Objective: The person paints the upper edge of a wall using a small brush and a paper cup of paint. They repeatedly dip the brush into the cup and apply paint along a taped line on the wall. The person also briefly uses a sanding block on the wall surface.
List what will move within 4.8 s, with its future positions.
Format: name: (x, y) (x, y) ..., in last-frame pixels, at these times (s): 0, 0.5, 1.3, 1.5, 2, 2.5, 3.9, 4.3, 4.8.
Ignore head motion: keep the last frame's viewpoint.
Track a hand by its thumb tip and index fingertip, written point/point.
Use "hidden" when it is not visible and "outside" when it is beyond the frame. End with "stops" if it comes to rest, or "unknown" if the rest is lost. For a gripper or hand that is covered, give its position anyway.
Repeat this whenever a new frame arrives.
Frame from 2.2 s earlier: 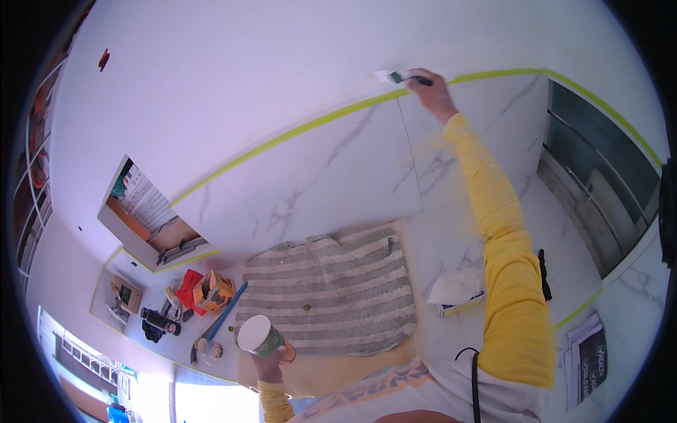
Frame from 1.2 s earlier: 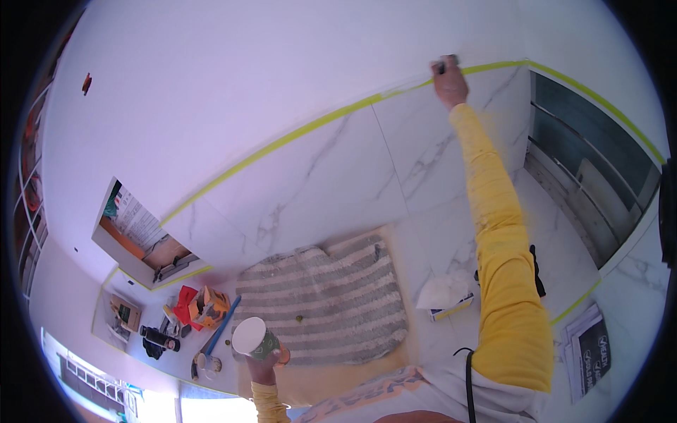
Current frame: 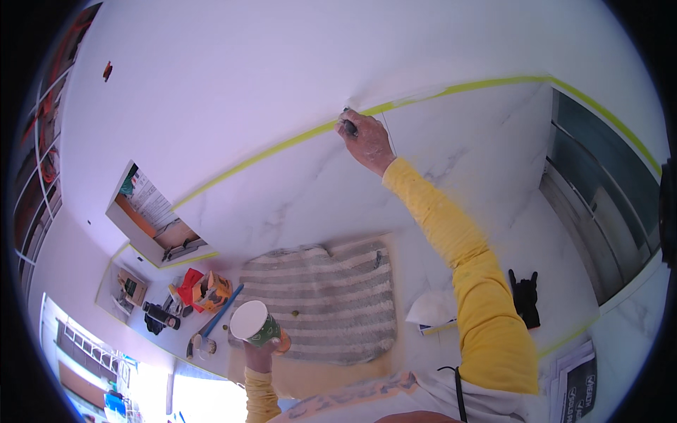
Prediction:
green-handled paintbrush: (348, 116) (480, 71) (402, 95) (352, 120) (253, 308) (214, 335) (286, 289) (265, 213) (304, 138)
green paper paint cup: (255, 324) (262, 328) (275, 331) (273, 332) (286, 314) (259, 334) (253, 289) (237, 230) (241, 276)
left hand: (279, 341)/(261, 318) (287, 343)/(273, 323) (304, 348)/(288, 330) (300, 347)/(282, 327) (302, 335)/(276, 308) (273, 355)/(248, 322) (265, 309)/(244, 282) (251, 250)/(237, 228) (253, 291)/(241, 270)
right hand: (343, 125)/(349, 119) (496, 63)/(492, 63) (369, 111)/(388, 97) (337, 134)/(350, 123) (255, 303)/(259, 299) (205, 330)/(216, 328) (308, 285)/(292, 298) (295, 241)/(282, 231) (313, 151)/(313, 137)

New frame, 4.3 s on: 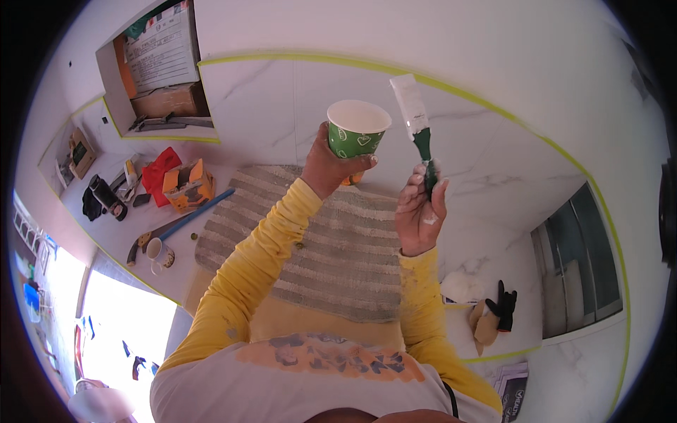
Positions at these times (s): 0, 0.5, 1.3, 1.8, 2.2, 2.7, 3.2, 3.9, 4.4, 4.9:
green-handled paintbrush: (421, 135) (450, 90) (376, 65) (470, 77) (390, 44) (516, 100) (358, 59) (485, 95) (426, 67) (436, 46)
green paper paint cup: (357, 129) (295, 184) (224, 234) (215, 251) (217, 247) (215, 249) (211, 246) (212, 245) (216, 246) (210, 250)
left hand: (374, 164)/(346, 125) (310, 210)/(292, 176) (241, 256)/(223, 227) (231, 269)/(214, 246) (235, 264)/(218, 240) (233, 269)/(217, 246) (228, 268)/(217, 245) (230, 267)/(219, 244) (236, 269)/(226, 249) (230, 273)/(221, 251)
right hand: (449, 184)/(431, 165) (451, 106)/(456, 96) (372, 70)/(375, 62) (472, 78)/(471, 72) (396, 48)/(394, 45) (515, 96)/(516, 96) (358, 65)/(358, 62) (489, 99)/(490, 96) (405, 66)/(412, 68) (446, 49)/(443, 49)

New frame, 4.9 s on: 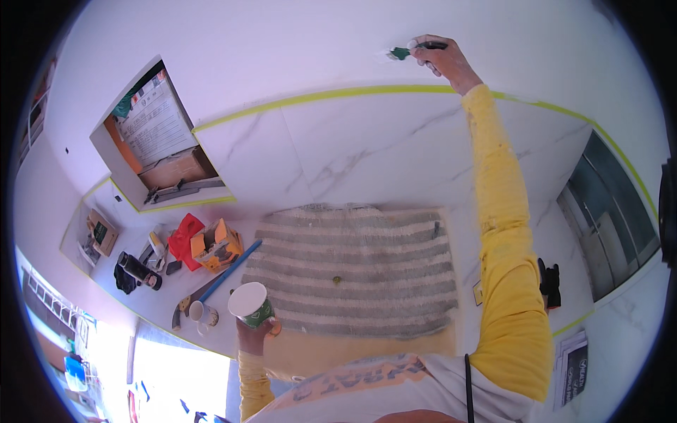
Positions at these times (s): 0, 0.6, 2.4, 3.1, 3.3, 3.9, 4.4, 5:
green-handled paintbrush: (406, 52) (435, 66) (334, 87) (292, 240) (239, 301) (245, 301) (251, 300) (207, 269)
green paper paint cup: (251, 305) (253, 302) (258, 304) (271, 292) (262, 292) (264, 299) (243, 288) (204, 271)
left hand: (274, 321)/(261, 303) (276, 319)/(263, 301) (282, 322)/(265, 301) (293, 310)/(255, 281) (279, 316)/(241, 282) (281, 324)/(246, 290) (259, 312)/(229, 281) (219, 295)/(195, 263)
right hand: (417, 52)/(415, 53) (447, 58)/(439, 54) (329, 91)/(335, 88) (331, 219)/(325, 216) (241, 295)/(249, 289) (244, 302)/(247, 293) (264, 300)/(260, 292) (214, 263)/(221, 263)

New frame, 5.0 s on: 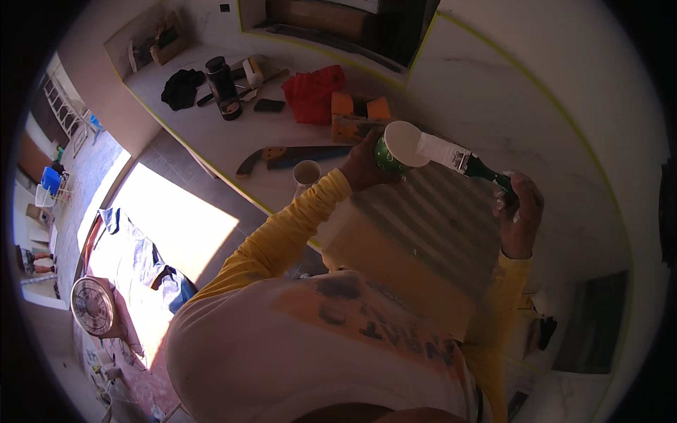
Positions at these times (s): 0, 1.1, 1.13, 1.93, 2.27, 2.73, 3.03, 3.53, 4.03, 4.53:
green-handled paintbrush: (473, 167) (552, 87) (549, 87) (517, 62) (566, 101) (521, 51) (558, 88) (577, 114) (536, 66) (593, 137)
green paper paint cup: (401, 147) (455, 107) (448, 108) (341, 150) (303, 168) (314, 170) (314, 168) (322, 169) (307, 171) (319, 167)
left hand: (401, 182)/(391, 130) (464, 137)/(451, 104) (457, 139)/(445, 105) (355, 178)/(341, 146) (321, 193)/(305, 165) (331, 194)/(317, 170) (332, 191)/(320, 166) (340, 194)/(329, 172) (327, 194)/(315, 173) (339, 190)/(327, 167)
right hand: (517, 181)/(505, 179) (549, 99)/(551, 94) (546, 99)/(549, 93) (517, 69)/(522, 62) (569, 108)/(569, 100) (528, 60)/(526, 54) (565, 97)/(562, 90) (577, 118)/(576, 111) (542, 75)/(541, 68) (592, 136)/(594, 133)

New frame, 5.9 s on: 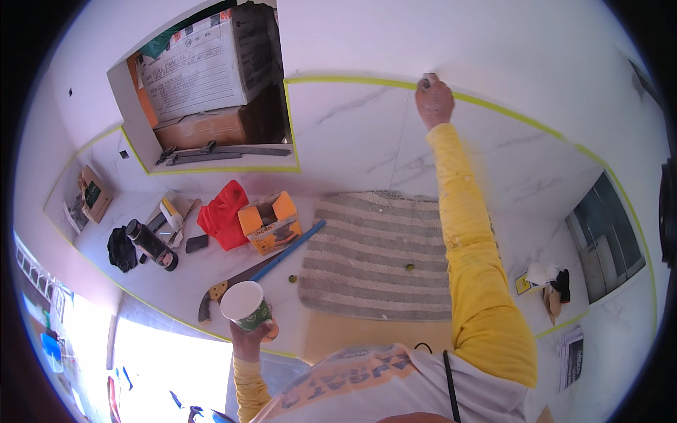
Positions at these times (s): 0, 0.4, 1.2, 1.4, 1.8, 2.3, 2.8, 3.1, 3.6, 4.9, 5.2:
green-handled paintbrush: (426, 80) (380, 76) (460, 83) (445, 80) (519, 108) (415, 81) (329, 279) (279, 304) (261, 281) (252, 273) (231, 284)
green paper paint cup: (246, 307) (247, 298) (249, 304) (250, 300) (252, 301) (266, 294) (288, 321) (272, 339) (257, 344) (253, 284) (257, 285)
left hand: (275, 323)/(257, 300) (274, 317)/(255, 293) (274, 321)/(256, 297) (275, 319)/(258, 295) (276, 318)/(260, 297) (296, 316)/(270, 288) (310, 345)/(274, 315) (293, 362)/(256, 330) (284, 359)/(241, 337) (269, 310)/(240, 272) (273, 307)/(243, 270)
right hand: (421, 82)/(424, 80) (389, 83)/(390, 74) (464, 81)/(462, 77) (451, 81)/(447, 78) (518, 108)/(517, 103) (410, 82)/(410, 80) (349, 282)/(347, 285) (305, 303)/(297, 299) (307, 285)/(294, 271) (279, 269)/(281, 261) (228, 280)/(233, 272)

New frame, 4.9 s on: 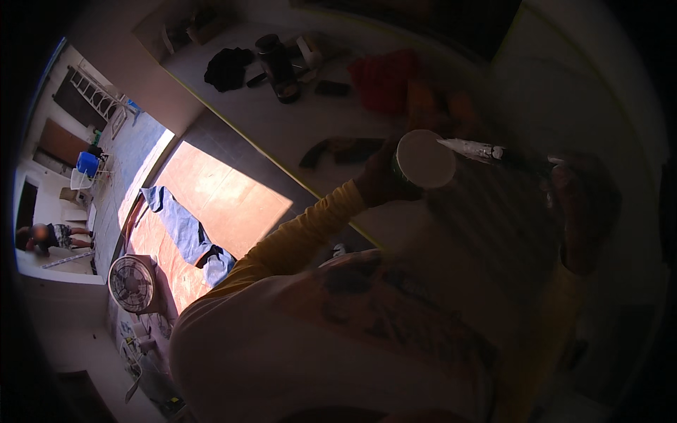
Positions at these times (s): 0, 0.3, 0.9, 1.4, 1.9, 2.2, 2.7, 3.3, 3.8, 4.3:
green-handled paintbrush: (508, 157) (467, 150) (479, 137) (493, 138) (493, 158) (508, 158) (495, 169) (506, 177) (597, 93) (620, 104)
green paper paint cup: (423, 160) (428, 163) (429, 146) (435, 157) (444, 161) (450, 170) (454, 171) (467, 139) (491, 114) (411, 137)
left hand: (422, 195)/(418, 139) (428, 195)/(423, 140) (427, 187)/(429, 130) (425, 191)/(431, 134) (432, 192)/(440, 137) (436, 196)/(449, 146) (439, 190)/(449, 146) (464, 169)/(459, 119) (493, 155)/(483, 98) (417, 173)/(408, 125)
right hand: (556, 177)/(554, 170) (472, 146)/(473, 140) (486, 124)/(487, 120) (514, 128)/(508, 125) (502, 155)/(500, 147) (509, 155)/(508, 148) (504, 163)/(504, 162) (521, 195)/(514, 190) (607, 138)/(601, 123) (619, 117)/(625, 112)

